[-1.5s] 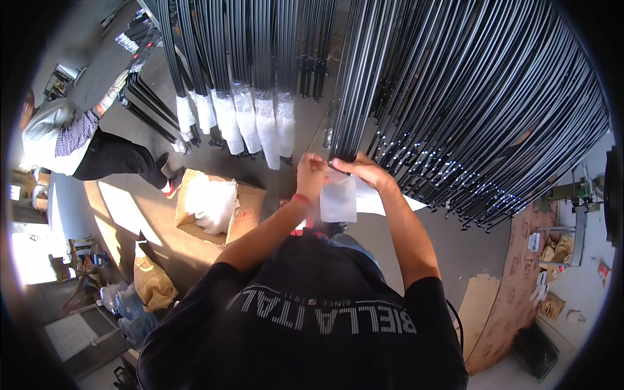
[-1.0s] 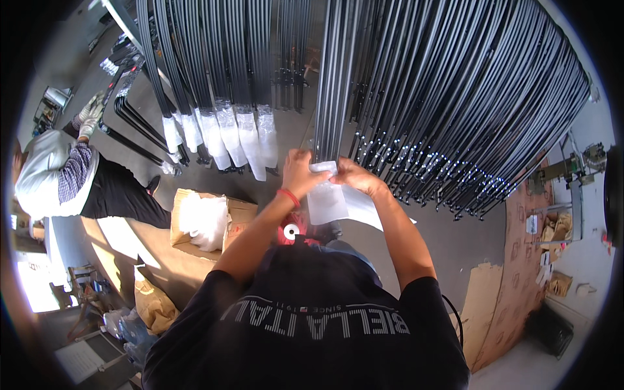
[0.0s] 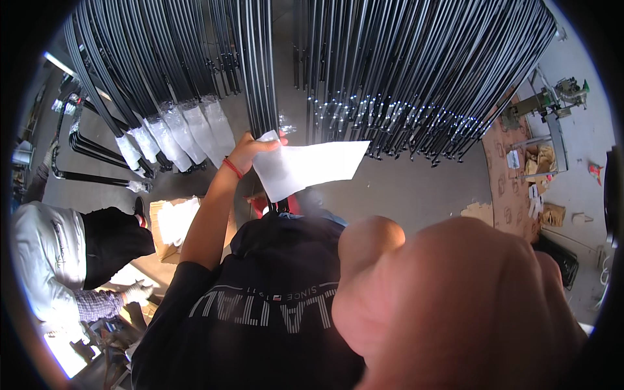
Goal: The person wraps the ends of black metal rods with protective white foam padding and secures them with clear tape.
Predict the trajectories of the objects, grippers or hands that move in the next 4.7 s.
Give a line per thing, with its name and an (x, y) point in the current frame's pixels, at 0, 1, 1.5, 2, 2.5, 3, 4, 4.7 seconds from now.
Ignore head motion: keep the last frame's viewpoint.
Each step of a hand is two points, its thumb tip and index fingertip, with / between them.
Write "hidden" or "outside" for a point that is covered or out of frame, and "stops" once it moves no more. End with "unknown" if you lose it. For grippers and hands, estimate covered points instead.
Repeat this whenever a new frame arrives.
white foam sheet: (302, 164) (282, 168) (287, 168) (278, 176) (273, 178) (258, 179) (295, 173) (290, 161)
bundle of black metal rods: (257, 68) (255, 60) (257, 59) (260, 62) (259, 60) (261, 62) (262, 86) (259, 77)
left hand: (277, 144)/(281, 135) (273, 151)/(278, 140) (275, 153)/(280, 141) (279, 152)/(280, 140) (272, 155)/(263, 136) (249, 156)/(246, 163) (265, 142)/(273, 149) (276, 140)/(271, 133)
right hand: outside/(254, 381) (295, 146)/(297, 151) (296, 141)/(294, 145) (290, 141)/(283, 134) (272, 160)/(268, 142) (274, 157)/(270, 141) (289, 146)/(290, 143) (304, 135)/(290, 137)

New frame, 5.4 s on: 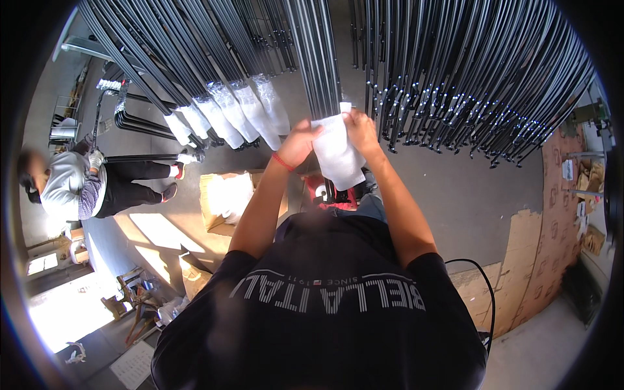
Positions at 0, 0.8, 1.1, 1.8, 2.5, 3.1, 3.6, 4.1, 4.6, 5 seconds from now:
white foam sheet: (337, 152) (332, 155) (331, 154) (326, 161) (329, 163) (332, 158) (320, 160) (314, 150) (296, 126) (293, 141)
roll of clear tape: (321, 192) (321, 192) (321, 192) (321, 192) (321, 192) hidden hidden hidden hidden (340, 186)
bundle of black metal rods: (316, 60) (315, 67) (313, 68) (313, 73) (323, 88) (326, 85) (313, 76) (311, 92) (289, 97) (289, 85)
left hand: (322, 128)/(327, 119) (328, 137)/(326, 124) (330, 139)/(324, 128) (309, 139)/(323, 136) (311, 136)/(321, 132) (317, 136)/(321, 132) (310, 137)/(308, 130) (302, 131)/(301, 128) (289, 119)/(288, 108) (272, 125)/(282, 115)
right hand: (343, 115)/(344, 118) (326, 120)/(318, 123) (337, 112)/(327, 121) (309, 161)/(308, 171) (325, 128)/(324, 131) (342, 142)/(338, 141) (317, 130)/(316, 130) (370, 163)/(364, 163) (323, 200)/(325, 187) (333, 195)/(350, 180)

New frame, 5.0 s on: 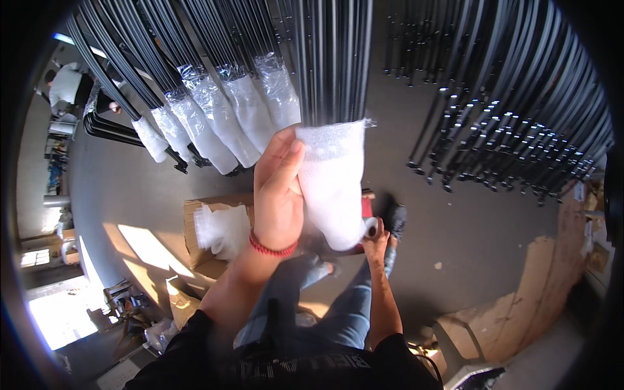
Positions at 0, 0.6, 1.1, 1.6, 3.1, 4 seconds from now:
white foam sheet: (333, 182) (362, 213) (371, 268) (390, 266) (390, 242) (394, 251)
roll of clear tape: (371, 229) (475, 319) (457, 239) (467, 240) (467, 217) (482, 217)
bundle of black metal rods: (333, 63) outside outside outside outside outside
left hand: (292, 144)/(312, 126) (336, 181)/(343, 189) (388, 226)/(378, 211) (393, 207)/(388, 210) (383, 169)/(405, 168) (409, 177)/(419, 165)
right hand: (357, 236)/(379, 217) (521, 313)/(509, 173) (450, 205)/(475, 119) (452, 195)/(484, 118) (443, 231)/(478, 93) (445, 232)/(490, 134)

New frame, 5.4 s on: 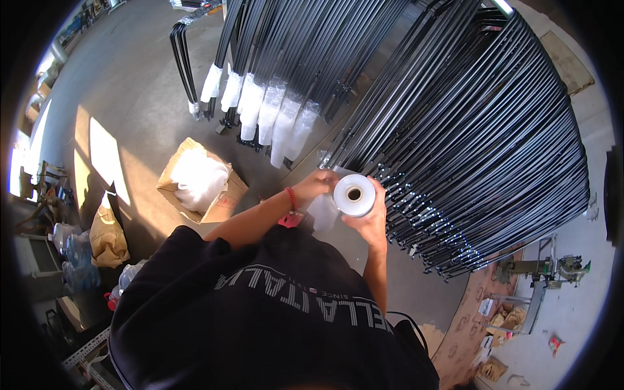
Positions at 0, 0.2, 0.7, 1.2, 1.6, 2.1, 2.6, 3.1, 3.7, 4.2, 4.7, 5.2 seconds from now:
white foam sheet: (324, 210) (322, 210) (326, 208) (334, 216) (335, 214) (326, 200) (330, 207) (330, 207) (330, 207) (330, 207) (330, 207) (346, 206)
roll of clear tape: (354, 196) (349, 197) (359, 198) (346, 190) (347, 186) (348, 195) (352, 198) (367, 199) (362, 194) (361, 195) (386, 199) (370, 184)
bundle of black metal rods: (395, 96) (394, 97) (394, 97) (382, 102) (390, 97) (377, 112) (402, 103) (402, 103) (402, 103) (402, 103) (402, 103) (394, 110)
left hand: (337, 192)/(345, 185) (338, 190)/(346, 185) (338, 184)/(343, 185) (324, 182)/(332, 173) (330, 175)/(337, 171) (334, 179)/(335, 179) (339, 178)/(338, 181) (338, 173)/(341, 168) (341, 170)/(342, 176) (339, 165)/(335, 169) (342, 164)/(340, 165) (342, 171)/(349, 168)
right hand: (346, 216)/(370, 180) (345, 214)/(365, 179) (349, 216)/(375, 182) (340, 206)/(358, 176) (338, 205)/(360, 173) (341, 215)/(357, 179) (346, 219)/(366, 183) (362, 200)/(382, 186) (359, 193)/(378, 180) (368, 198)/(376, 183) (379, 188)/(404, 187) (366, 175)/(379, 166)

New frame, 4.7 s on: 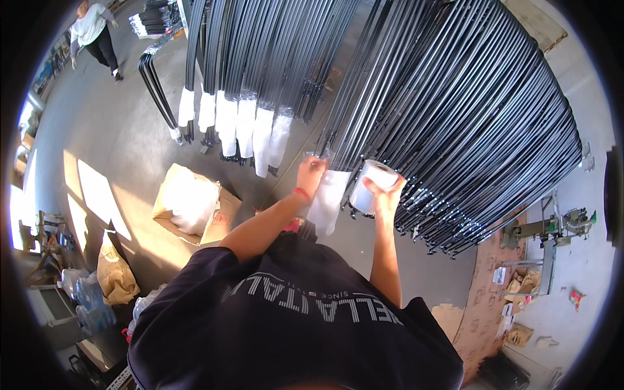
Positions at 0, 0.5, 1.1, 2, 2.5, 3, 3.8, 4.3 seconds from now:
roll of clear tape: (372, 187) (354, 176) (351, 175) (350, 175) (351, 176) (318, 151) (311, 152) (309, 149)
bundle of black metal rods: (369, 90) (362, 98) (357, 111) (359, 112) (358, 110) (360, 108) (356, 107) (352, 105)
left hand: (323, 162)/(321, 163) (325, 168)/(330, 164) (328, 166)/(333, 161) (329, 171)/(329, 164) (332, 170)/(335, 167) (332, 170)/(336, 167) (319, 169)/(324, 160) (318, 167)/(318, 157)
right hand: (363, 178)/(388, 172) (348, 168)/(360, 156) (346, 169)/(356, 157) (346, 168)/(356, 156) (346, 170)/(356, 156) (335, 166)/(331, 153) (329, 159)/(320, 156) (327, 158)/(315, 156)

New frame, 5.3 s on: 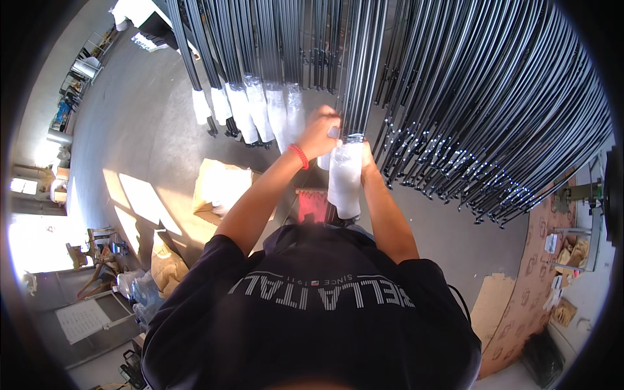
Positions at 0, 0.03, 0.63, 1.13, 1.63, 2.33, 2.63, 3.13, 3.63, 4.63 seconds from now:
roll of clear tape: (329, 144) (328, 144) (328, 144) (323, 143) (321, 152) (380, 143) (385, 142) (378, 140) (377, 136) (314, 133)
bundle of black metal rods: (361, 70) (360, 70) (366, 66) (367, 53) (369, 49) (370, 53) (367, 53) (358, 55) (360, 57) (352, 62)
left hand: (337, 142)/(339, 130) (336, 140)/(338, 127) (342, 143)/(338, 124) (329, 139)/(330, 122) (335, 157)/(322, 126) (384, 132)/(370, 123) (354, 127)/(349, 111) (358, 131)/(358, 129) (344, 133)/(350, 129) (322, 154)/(326, 131)
right hand: (351, 132)/(338, 132) (350, 132)/(338, 133) (355, 140)/(351, 132) (346, 139)/(347, 131) (345, 136)/(345, 131) (396, 149)/(382, 130) (409, 140)/(391, 128) (395, 136)/(395, 128) (369, 136)/(381, 118) (347, 142)/(343, 137)

